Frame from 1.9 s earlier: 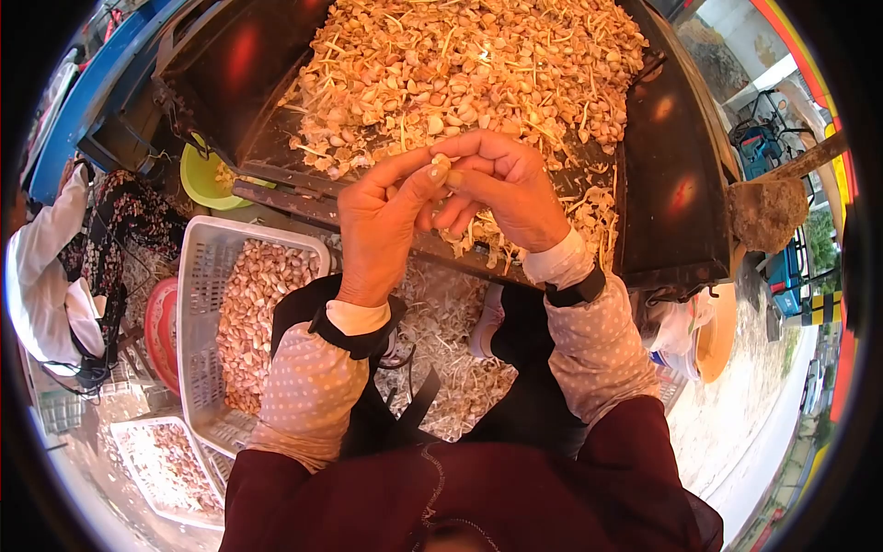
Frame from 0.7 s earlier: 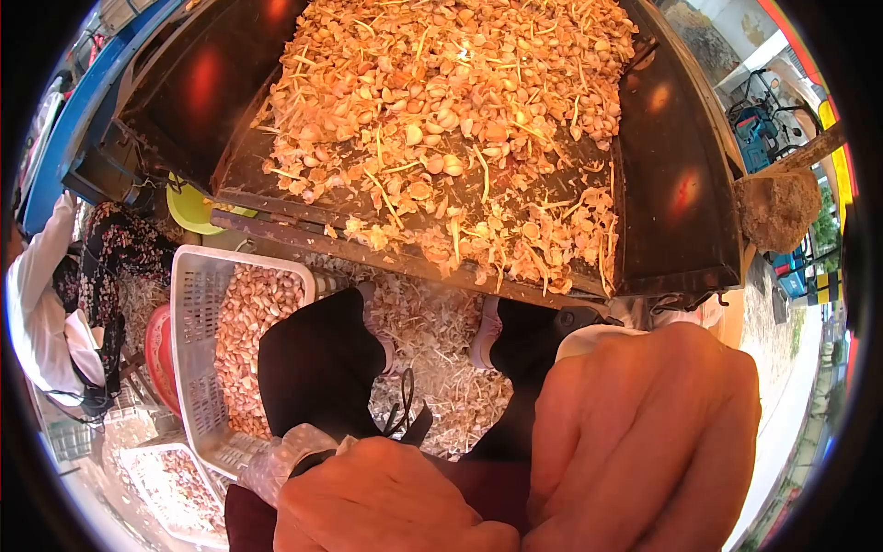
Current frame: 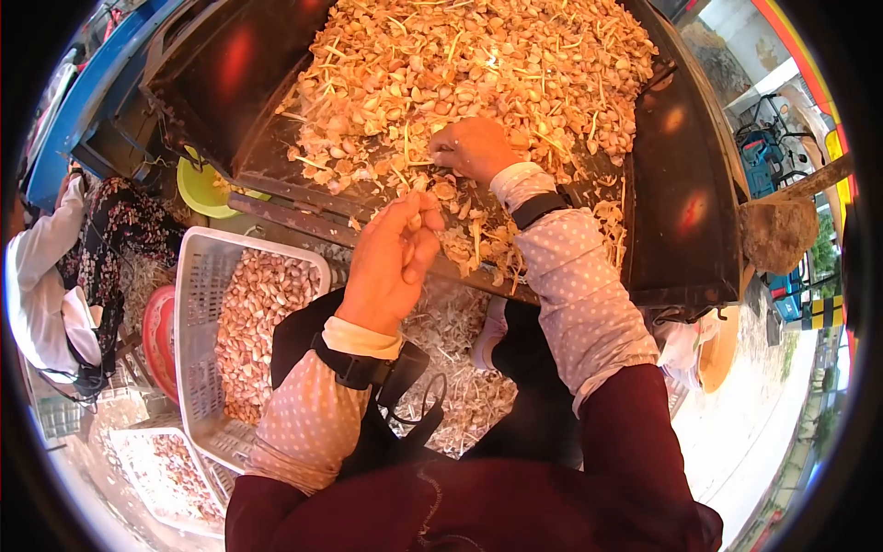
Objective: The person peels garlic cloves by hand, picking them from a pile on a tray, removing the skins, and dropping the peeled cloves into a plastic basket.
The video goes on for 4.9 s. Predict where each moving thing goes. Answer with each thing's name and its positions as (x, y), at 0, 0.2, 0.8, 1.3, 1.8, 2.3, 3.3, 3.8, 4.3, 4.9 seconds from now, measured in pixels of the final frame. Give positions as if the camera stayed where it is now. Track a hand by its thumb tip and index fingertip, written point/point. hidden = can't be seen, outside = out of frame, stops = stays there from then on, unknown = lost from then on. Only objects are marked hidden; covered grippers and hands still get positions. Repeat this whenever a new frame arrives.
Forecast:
pale garlic clove: hidden hidden (469, 121) (461, 152) (456, 217) (455, 226) (458, 217) (456, 220) (462, 224) hidden
left hand: (412, 196)/(428, 202) (410, 194)/(426, 200) (419, 203)/(440, 212) (421, 202)/(428, 193) (445, 212)/(446, 212) (447, 222)/(463, 204) (449, 221)/(466, 210) (454, 226)/(455, 226) (432, 221)/(452, 208) (426, 211)/(446, 211)
right hand: (441, 154)/(443, 146) (452, 148)/(453, 143) (465, 131)/(463, 123) (461, 152)/(456, 135) (469, 220)/(450, 201) (475, 218)/(455, 213) (473, 218)/(454, 211) (471, 216)/(454, 209) (480, 211)/(469, 208) outside

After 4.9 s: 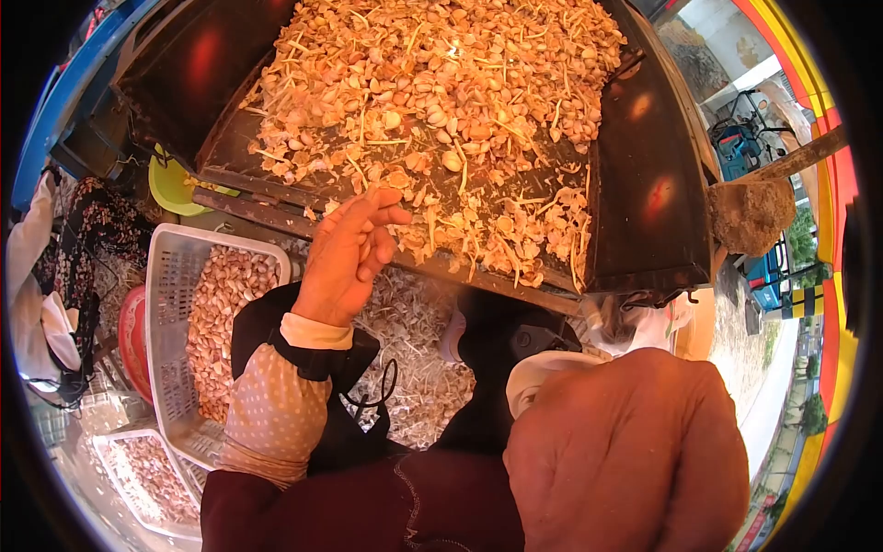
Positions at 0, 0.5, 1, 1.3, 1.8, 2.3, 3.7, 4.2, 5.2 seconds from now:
handful of garlic cloves: hidden (377, 246) (384, 257) (387, 256) (395, 263) (390, 248) (469, 363) hidden hidden
white-tipped garlic clove: hidden hidden hidden hidden hidden hidden hidden (468, 153) (442, 228)
left hand: (372, 195)/(394, 196) (385, 207)/(408, 212) (394, 211)/(415, 218) (396, 215)/(421, 221) (402, 221)/(426, 237) (397, 208)/(417, 217) (500, 393)/(531, 360) (593, 530)/(657, 463) (424, 250)/(429, 212)
right hand: outside outside outside outside (495, 186)/(490, 176) (467, 154)/(474, 151) (512, 166)/(506, 152) (469, 153)/(473, 154) (463, 235)/(446, 210)

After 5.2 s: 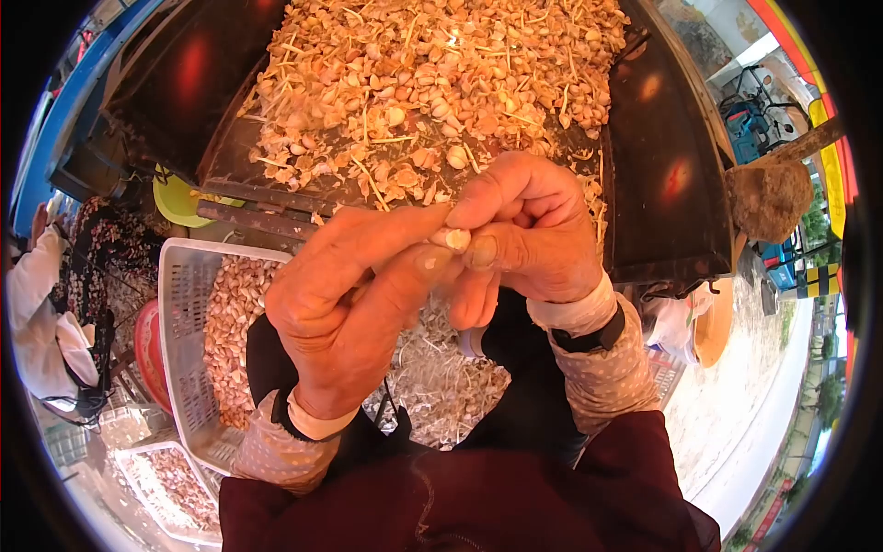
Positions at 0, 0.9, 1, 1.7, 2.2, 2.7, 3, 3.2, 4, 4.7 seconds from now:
handful of garlic cloves: hidden (353, 332) (288, 323) hidden hidden hidden hidden hidden hidden hidden
plump yellowish garlic clove: (457, 157) (457, 157) (457, 157) (453, 151) (436, 197) (431, 205) (430, 207) (422, 199) (421, 202) (357, 177)
left hand: (434, 263)/(437, 221) (305, 286)/(348, 294) (254, 284)/(289, 297) (176, 318)/(183, 295) (429, 194)/(431, 192) (416, 194)/(422, 210) (415, 194)/(418, 211) (397, 189)/(409, 203) (374, 183)/(385, 192) (358, 200)/(370, 187)
right hand: (475, 246)/(456, 219) (418, 328)/(400, 301) (450, 243)/(438, 223) (461, 158)/(457, 146) (441, 205)/(436, 185) (425, 217)/(420, 193) (423, 226)/(410, 202) (438, 193)/(412, 185) (398, 199)/(400, 197) (315, 203)/(299, 189)

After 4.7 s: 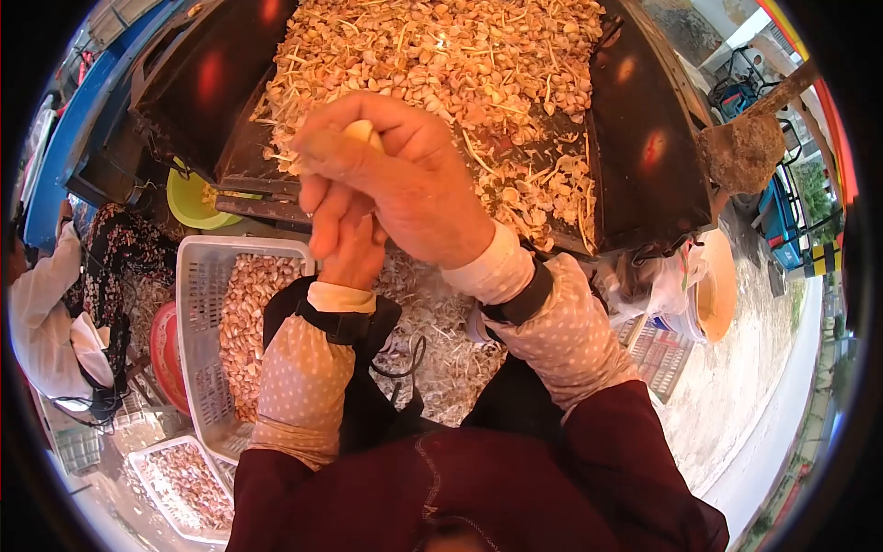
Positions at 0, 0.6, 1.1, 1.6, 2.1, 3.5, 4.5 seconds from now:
papery garlic piece: hidden hidden hidden (501, 132) (487, 174) (434, 185) hidden
left hand: (363, 175)/(372, 165) (373, 178)/(377, 174) (423, 184)/(431, 179) (426, 184)/(436, 181) (402, 172)/(413, 167) (428, 192)/(431, 194) (436, 239)/(437, 228)
right hand: (331, 153)/(318, 149) (640, 283)/(638, 279) (601, 224)/(599, 215) (502, 135)/(510, 139) (492, 189)/(491, 193) (437, 172)/(432, 180) (435, 111)/(428, 101)

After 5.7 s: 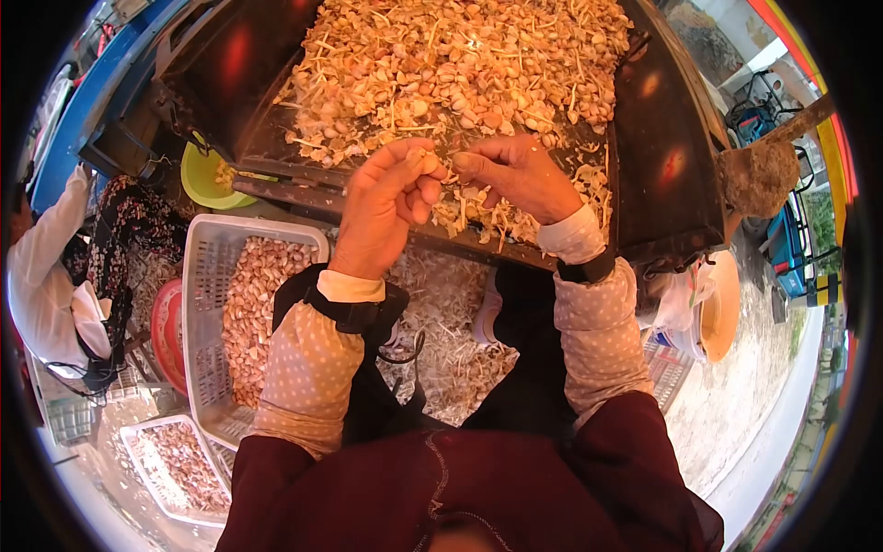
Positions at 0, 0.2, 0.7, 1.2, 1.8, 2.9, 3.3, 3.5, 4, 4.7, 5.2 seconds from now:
tan garlic clove: (429, 163) (424, 161) (258, 262) hidden hidden hidden hidden hidden hidden hidden hidden
large garlic clove: hidden hidden hidden (485, 123) (453, 156) (463, 163) (490, 167) (585, 389) (543, 312) (472, 200) hidden
left hand: (416, 155)/(431, 145) (415, 156)/(432, 148) (232, 258)/(249, 250) (203, 272)/(213, 260) (452, 151)/(459, 148) (441, 155)/(460, 153) (469, 191)/(466, 153) (505, 374)/(542, 334) (559, 489)/(584, 500) (412, 213)/(416, 143) (386, 168)/(391, 155)
right hand: (466, 150)/(460, 147) (435, 164)/(433, 152) (313, 274)/(300, 231) (491, 117)/(488, 111) (458, 166)/(448, 148) (475, 150)/(459, 153) (513, 150)/(483, 139) (650, 363)/(589, 294) (657, 512)/(621, 506) (525, 166)/(466, 153) (297, 244)/(274, 205)

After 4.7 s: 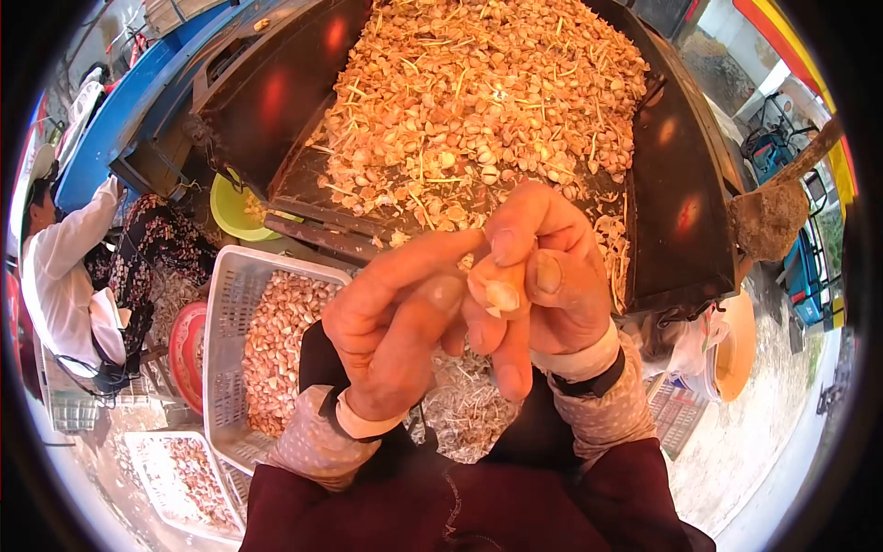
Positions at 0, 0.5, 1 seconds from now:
left hand: (445, 285)/(451, 225) (416, 224)/(420, 210) (398, 213)/(407, 204)
right hand: (544, 258)/(494, 245) (336, 298)/(315, 260) (444, 164)/(451, 157)

